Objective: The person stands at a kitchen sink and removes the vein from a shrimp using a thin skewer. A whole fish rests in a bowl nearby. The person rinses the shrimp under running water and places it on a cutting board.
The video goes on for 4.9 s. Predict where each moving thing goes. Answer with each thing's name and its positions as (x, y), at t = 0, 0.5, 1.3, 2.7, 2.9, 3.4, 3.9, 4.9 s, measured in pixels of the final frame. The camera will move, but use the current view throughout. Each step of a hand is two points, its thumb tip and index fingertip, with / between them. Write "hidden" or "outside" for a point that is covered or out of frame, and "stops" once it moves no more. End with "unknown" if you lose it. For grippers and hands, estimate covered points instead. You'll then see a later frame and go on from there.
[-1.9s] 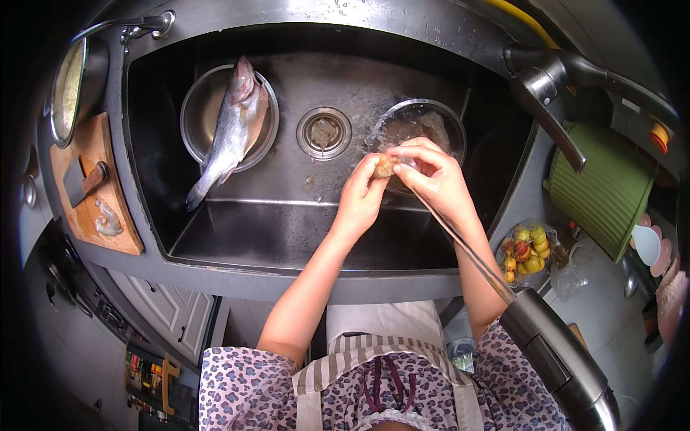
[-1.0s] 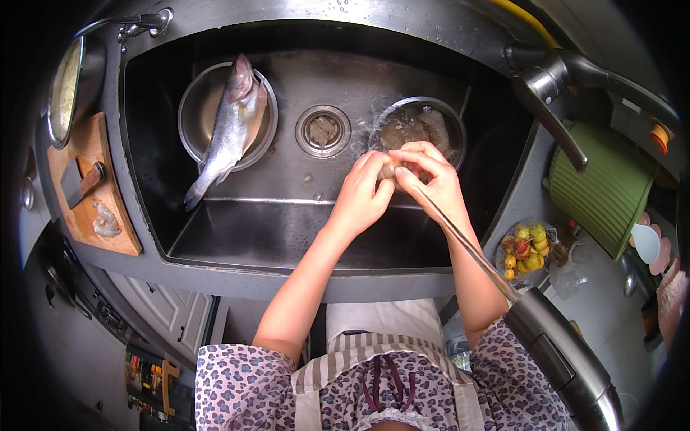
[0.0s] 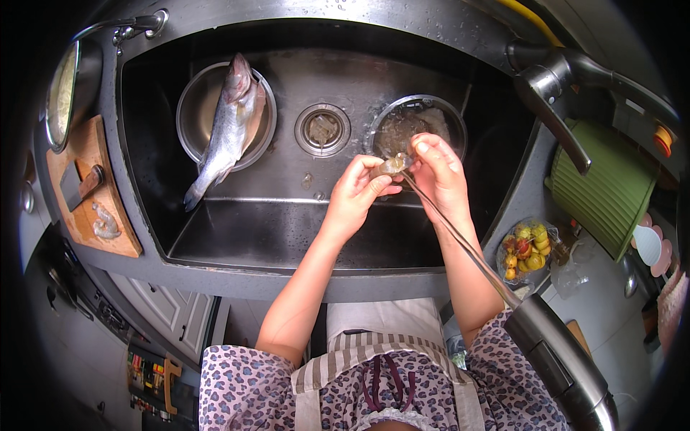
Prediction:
raw shrimp: (392, 165) (378, 174) (376, 183) (372, 171) (372, 173) (364, 170) (375, 167) (360, 186)
left hand: (387, 175)/(387, 166) (386, 178)/(380, 163) (385, 187)/(382, 176) (379, 176)/(376, 164) (379, 177)/(375, 164) (369, 174)/(366, 164) (384, 174)/(384, 163) (371, 187)/(367, 178)
right hand: (420, 143)/(415, 141) (390, 170)/(389, 157) (389, 183)/(390, 175) (390, 176)/(395, 155) (390, 172)/(392, 161) (402, 163)/(398, 159) (410, 133)/(395, 108) (380, 189)/(379, 167)

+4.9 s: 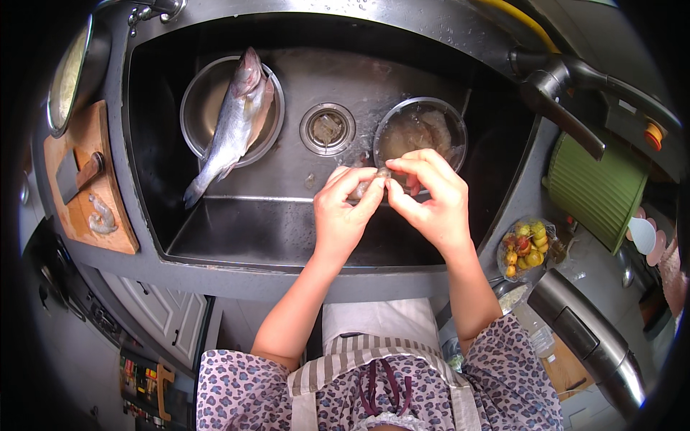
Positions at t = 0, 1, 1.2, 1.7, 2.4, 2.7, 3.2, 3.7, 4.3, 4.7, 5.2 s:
raw shrimp: (370, 182) (355, 191) (355, 195) (351, 188) (355, 196) (366, 190) (350, 182) (353, 183) (357, 196) stops
left hand: (380, 184)/(376, 175) (364, 191)/(357, 180) (366, 194)/(359, 184) (364, 183)/(362, 171) (369, 191)/(367, 179) (358, 189)/(364, 182) (351, 193)/(361, 168) (341, 170)/(356, 170) (348, 175)/(365, 193) (336, 175)/(363, 202) (345, 179)/(360, 198)
right hand: (391, 185)/(391, 163) (376, 194)/(366, 171) (375, 188)/(372, 175) (379, 179)/(373, 171) (379, 186)/(379, 181) (403, 163)/(399, 169) (361, 172)/(355, 158) (386, 146)/(372, 130) (362, 182)/(364, 184) (365, 182)/(354, 177) (359, 187)/(356, 191)

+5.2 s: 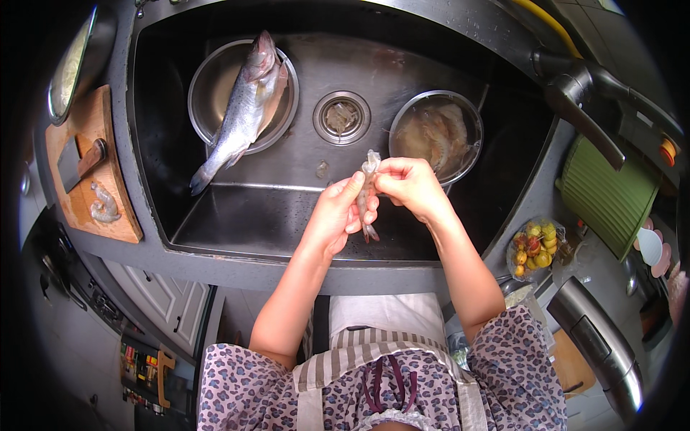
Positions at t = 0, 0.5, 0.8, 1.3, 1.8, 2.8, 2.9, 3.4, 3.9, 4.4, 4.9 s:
raw shrimp: (367, 189) (363, 190) (372, 182) (356, 201) (348, 163) (375, 195) (374, 201) (368, 218) (364, 236) (356, 235) (389, 265)
left hand: (359, 169)/(374, 189) (355, 174)/(368, 194) (366, 189)/(365, 203) (372, 206)/(375, 210) (342, 171)/(358, 169) (357, 228)/(354, 211) (357, 233)/(354, 219) (353, 248)/(352, 247) (344, 268)/(331, 258) (346, 266)/(333, 251) (387, 317)/(396, 328)
right hand: (374, 178)/(370, 182) (370, 172)/(363, 178) (352, 169)/(346, 174) (341, 188)/(333, 191) (367, 152)/(354, 141) (365, 216)/(357, 206) (364, 222)/(360, 216) (367, 233)/(366, 236) (354, 251)/(340, 235) (356, 246)/(345, 247) (332, 207)/(324, 194)

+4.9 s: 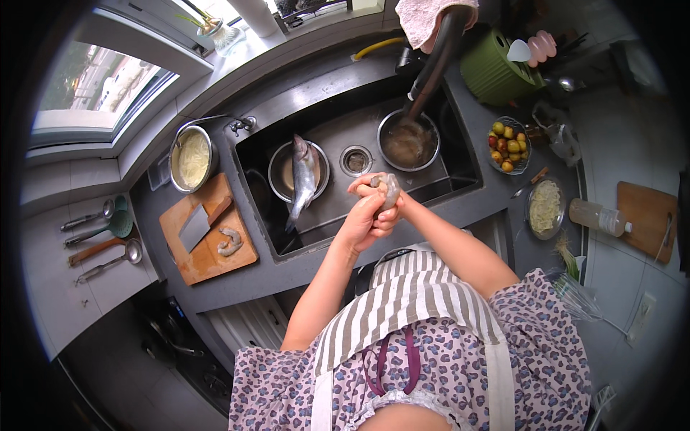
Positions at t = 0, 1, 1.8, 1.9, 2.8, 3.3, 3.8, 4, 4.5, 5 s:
raw shrimp: (389, 189) (372, 177) (379, 179) (387, 181) (379, 172) (377, 181) (363, 172) (372, 170) (381, 164) (369, 178)
left hand: (384, 193)/(399, 204) (374, 205)/(372, 173) (379, 198)/(382, 176) (385, 196)/(395, 176) (370, 191)/(370, 185) (374, 193)/(373, 196) (367, 190)/(363, 187) (367, 191)/(366, 188) (369, 192)/(367, 195) (364, 188)/(363, 192)
right hand: (356, 183)/(353, 186) (379, 186)/(380, 193) (373, 186)/(370, 192) (371, 193)/(367, 192) (373, 182)/(369, 185) (370, 182)/(364, 184) (377, 193)/(369, 192) (373, 185)/(370, 192) (372, 181)/(367, 187) (375, 177)/(368, 183)

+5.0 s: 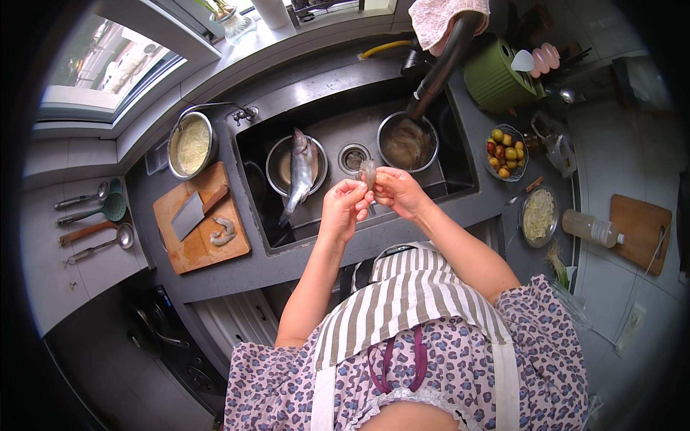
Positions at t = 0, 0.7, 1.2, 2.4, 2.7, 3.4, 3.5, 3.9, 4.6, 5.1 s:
raw shrimp: (369, 175) (373, 179) (365, 172) (364, 181) (364, 182) (369, 198) (366, 202) (361, 195) (367, 198) (349, 200)
left hand: (363, 184)/(362, 188) (374, 188)/(372, 188) (366, 190)/(363, 192) (358, 189)/(362, 184) (359, 192)/(362, 187) (368, 207)/(368, 200) (363, 196)/(365, 202) (354, 185)/(360, 194) (358, 192)/(364, 205) (344, 192)/(353, 204)
right hand: (375, 173)/(367, 179) (375, 196)/(368, 188) (369, 182)/(364, 186) (372, 183)/(362, 185) (371, 182)/(362, 186) (369, 192)/(371, 190) (368, 185)/(368, 181) (375, 194)/(371, 186) (381, 190)/(383, 184) (398, 170)/(396, 164)

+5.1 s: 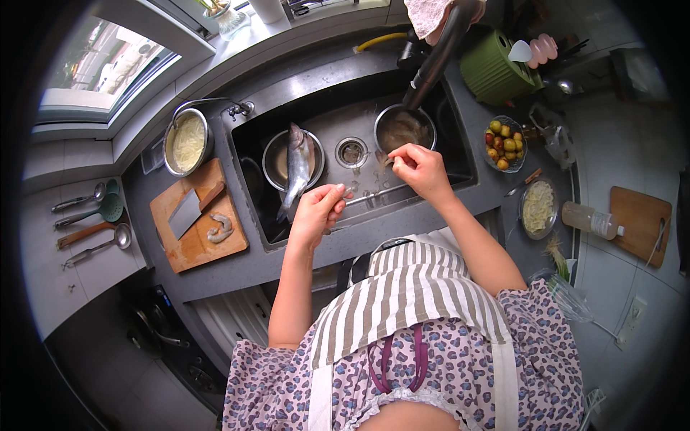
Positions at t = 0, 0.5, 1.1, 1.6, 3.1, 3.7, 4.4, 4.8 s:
raw shrimp: (347, 193) (353, 187) (368, 182) (371, 179) (326, 180) (321, 189) (295, 193) (345, 188)
left hand: (342, 185)/(350, 197) (352, 199)/(347, 162) (348, 190)/(354, 179) (353, 189)/(349, 175) (330, 182)/(325, 176) (326, 189)/(319, 188) (300, 195)/(293, 193) (356, 189)/(342, 184)
right hand: (396, 162)/(394, 157) (364, 185)/(353, 163) (388, 175)/(384, 169) (391, 179)/(383, 169) (366, 156)/(369, 152) (319, 66)/(319, 67) (396, 154)/(395, 155) (426, 175)/(419, 171)

